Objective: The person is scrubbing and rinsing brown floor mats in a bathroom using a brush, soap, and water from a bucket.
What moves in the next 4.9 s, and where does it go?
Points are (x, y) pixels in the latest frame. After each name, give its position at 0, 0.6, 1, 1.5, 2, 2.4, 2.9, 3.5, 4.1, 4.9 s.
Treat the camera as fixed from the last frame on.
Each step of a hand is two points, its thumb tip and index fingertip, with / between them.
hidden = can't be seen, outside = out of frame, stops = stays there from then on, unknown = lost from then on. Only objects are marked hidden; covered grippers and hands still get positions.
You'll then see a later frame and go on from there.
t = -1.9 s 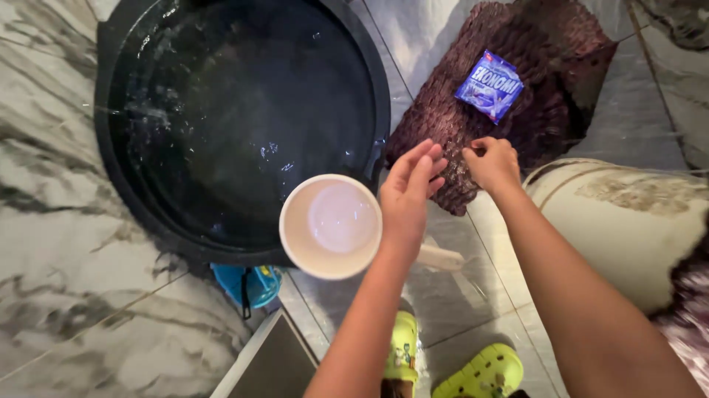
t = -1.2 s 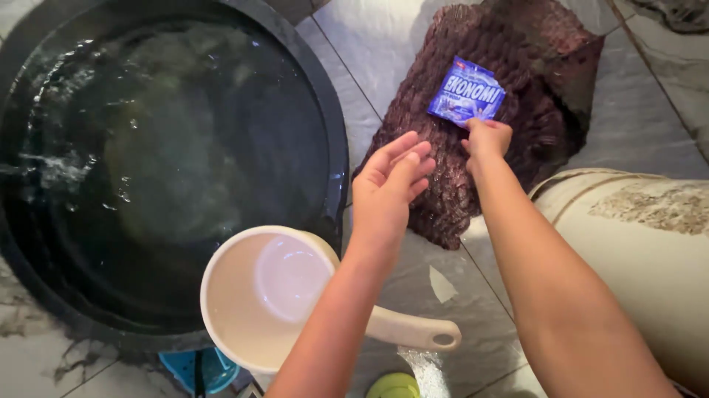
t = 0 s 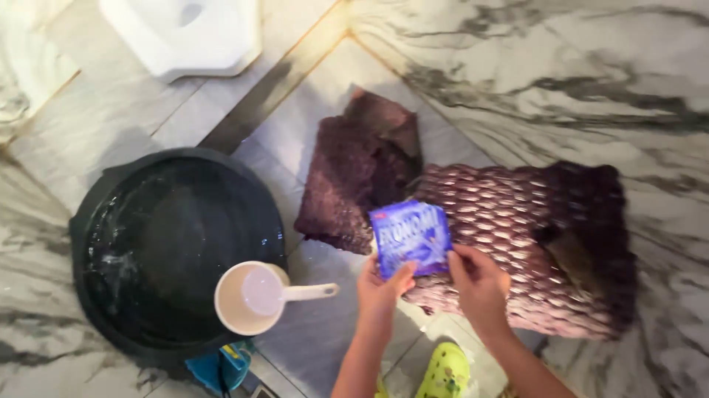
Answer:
blue Ekonomi soap packet: (411, 238) (529, 297) (511, 295) (495, 294) (485, 294) (476, 286) (407, 221) (358, 174) (359, 187) (359, 187)
black scrub brush with white bristles: (571, 261) (571, 261) (571, 261) (571, 261) (571, 261) (573, 273) (561, 254) (454, 195) (525, 275) (639, 243)
left hand: (408, 263)/(389, 250) (486, 309)/(476, 299) (481, 311)/(469, 299) (478, 313)/(464, 302) (477, 315)/(466, 304) (465, 289)/(455, 291) (400, 244)/(398, 241) (347, 197)/(338, 192) (504, 304)/(448, 247) (521, 318)/(460, 266)
right hand: (451, 256)/(453, 249) (538, 333)/(541, 282) (525, 341)/(522, 288) (540, 323)/(549, 268) (545, 305)/(569, 259) (560, 293)/(590, 254) (544, 265)/(586, 235) (451, 205)/(470, 173) (522, 288)/(532, 253) (606, 242)/(628, 218)

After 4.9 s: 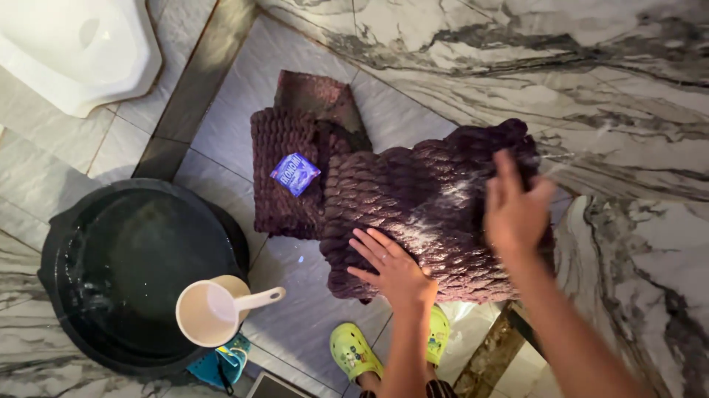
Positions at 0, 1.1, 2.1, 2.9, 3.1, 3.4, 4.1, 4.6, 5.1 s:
black scrub brush with white bristles: (518, 177) (535, 251) (577, 128) (527, 98) (537, 161) (556, 98) (554, 231) (531, 170) (488, 136)
left hand: (431, 266)/(367, 232) (427, 263)/(372, 227) (480, 265)/(422, 211) (481, 266)/(424, 208) (480, 263)/(424, 206) (482, 265)/(424, 210) (477, 267)/(423, 208) (482, 261)/(426, 203) (451, 247)/(373, 209)
right hand: (491, 182)/(505, 155) (483, 234)/(507, 235) (520, 136)/(535, 111) (488, 113)/(488, 94) (476, 199)/(476, 169) (528, 113)/(536, 96) (506, 258)/(509, 234) (511, 177)/(519, 156) (482, 136)/(492, 115)

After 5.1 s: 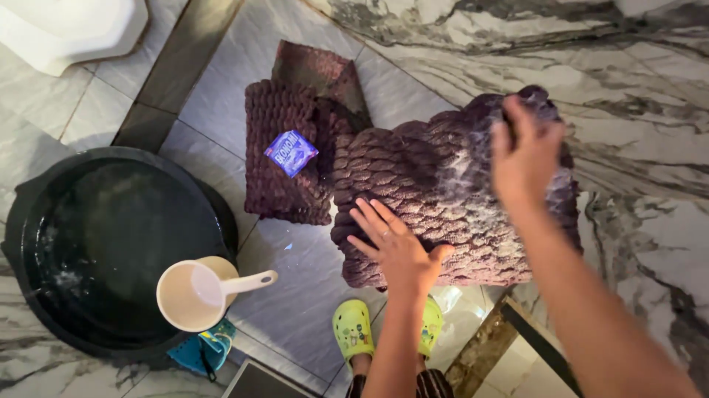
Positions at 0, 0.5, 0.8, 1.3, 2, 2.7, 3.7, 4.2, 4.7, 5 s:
black scrub brush with white bristles: (516, 122) (481, 130) (507, 95) (487, 105) (472, 103) (441, 189) (532, 194) (579, 205) (581, 170) (564, 170)
left hand: (455, 245)/(372, 201) (457, 242)/(369, 204) (461, 247)/(370, 206) (461, 245)/(371, 206) (457, 244)/(369, 203) (455, 243)/(367, 202) (457, 250)/(366, 205) (452, 252)/(368, 207) (512, 291)/(488, 186) (514, 288)/(489, 184)
right hand: (494, 127)/(507, 104) (452, 144)/(454, 115) (487, 100)/(488, 82) (461, 107)/(461, 89) (454, 113)/(454, 93) (429, 198)/(424, 175) (508, 193)/(528, 174) (569, 204)/(587, 185) (569, 170)/(581, 148) (545, 177)/(555, 152)

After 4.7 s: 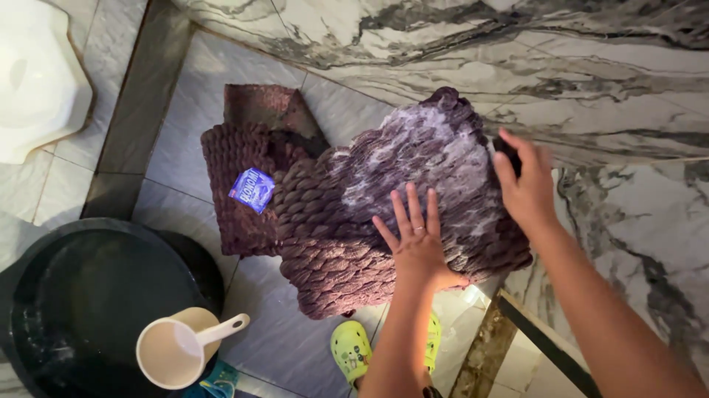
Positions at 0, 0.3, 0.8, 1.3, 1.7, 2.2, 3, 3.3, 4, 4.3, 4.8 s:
brown textured floor mat: (397, 210) (397, 210) (397, 210) (397, 210) (397, 210) (397, 210) (391, 199) (408, 175) stops
black scrub brush with white bristles: (508, 156) (489, 159) (458, 112) (437, 133) (428, 226) (461, 225) (530, 202) (536, 195) (461, 199) (390, 218) (374, 170)
left hand: (467, 285)/(424, 187) (468, 281)/(425, 185) (466, 282)/(427, 184) (466, 277)/(424, 184) (375, 283)/(358, 230) (382, 275)/(361, 228) (334, 267)/(292, 249) (343, 228)/(300, 211) (411, 260)/(365, 206) (405, 257)/(373, 226) (407, 262)/(379, 225)
right hand: (497, 157)/(504, 135) (475, 169)/(477, 144) (446, 126)/(445, 103) (423, 151)/(415, 128) (414, 246)/(407, 222) (445, 232)/(446, 206) (506, 221)/(529, 191) (509, 202)/(535, 181) (441, 213)/(438, 184) (391, 219)/(397, 196) (350, 178)/(390, 182)

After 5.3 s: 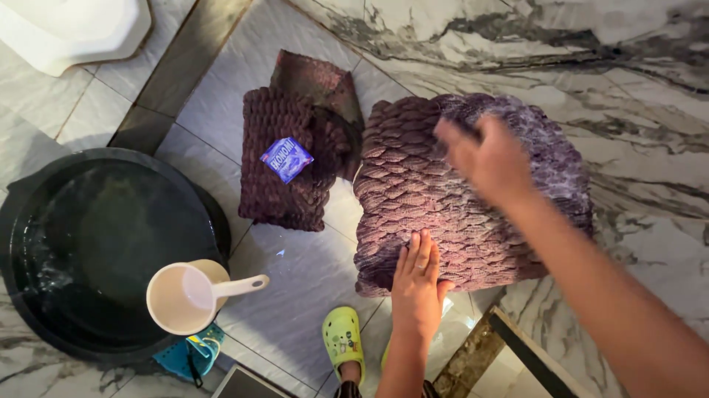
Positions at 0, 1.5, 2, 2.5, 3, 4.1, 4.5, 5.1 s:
brown textured floor mat: (471, 193) (471, 193) (471, 193) (479, 196) (499, 208) (486, 197) stops
black scrub brush with white bristles: (465, 134) (477, 170) (556, 160) (581, 206) (572, 260) (414, 207) (404, 191) (416, 184)
left hand: (449, 283)/(435, 242) (440, 280)/(435, 245) (428, 267)/(417, 239) (411, 239)/(370, 207) (409, 249)/(385, 214) (424, 237)/(384, 227) (441, 250)/(387, 231) (446, 254)/(384, 231)
right hand: (448, 143)/(465, 130) (454, 184)/(468, 164) (527, 171)/(555, 164) (558, 217)/(588, 204) (552, 267)/(588, 253) (398, 229)/(386, 204) (386, 211)/(386, 195) (397, 201)/(414, 175)

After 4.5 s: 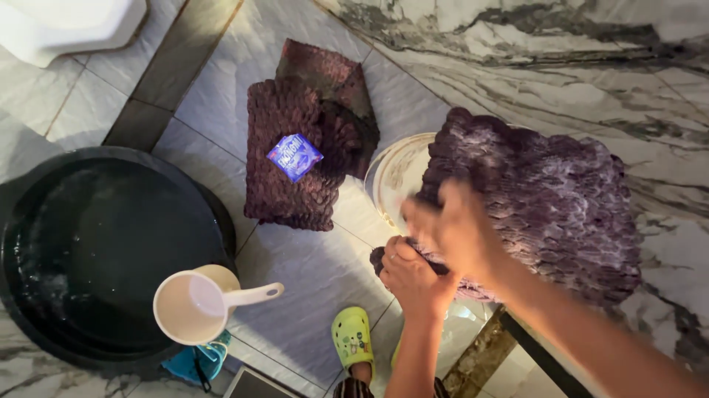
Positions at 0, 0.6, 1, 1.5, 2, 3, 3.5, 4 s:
black scrub brush with white bristles: (430, 202) (444, 195) (450, 178) (460, 215) (484, 209) (578, 146) (555, 138) (538, 132)
left hand: (464, 261)/(407, 240) (470, 266)/(403, 240) (468, 264)/(399, 238) (468, 269)/(400, 241) (465, 268)/(396, 241) (455, 248)/(467, 205) stops
right hand: (410, 224)/(410, 206) (422, 213)/(442, 185) (426, 201)/(422, 172) (437, 230)/(439, 207) (458, 201)/(488, 207) (549, 139)/(565, 116) (523, 143)/(532, 113) (508, 127)/(527, 102)

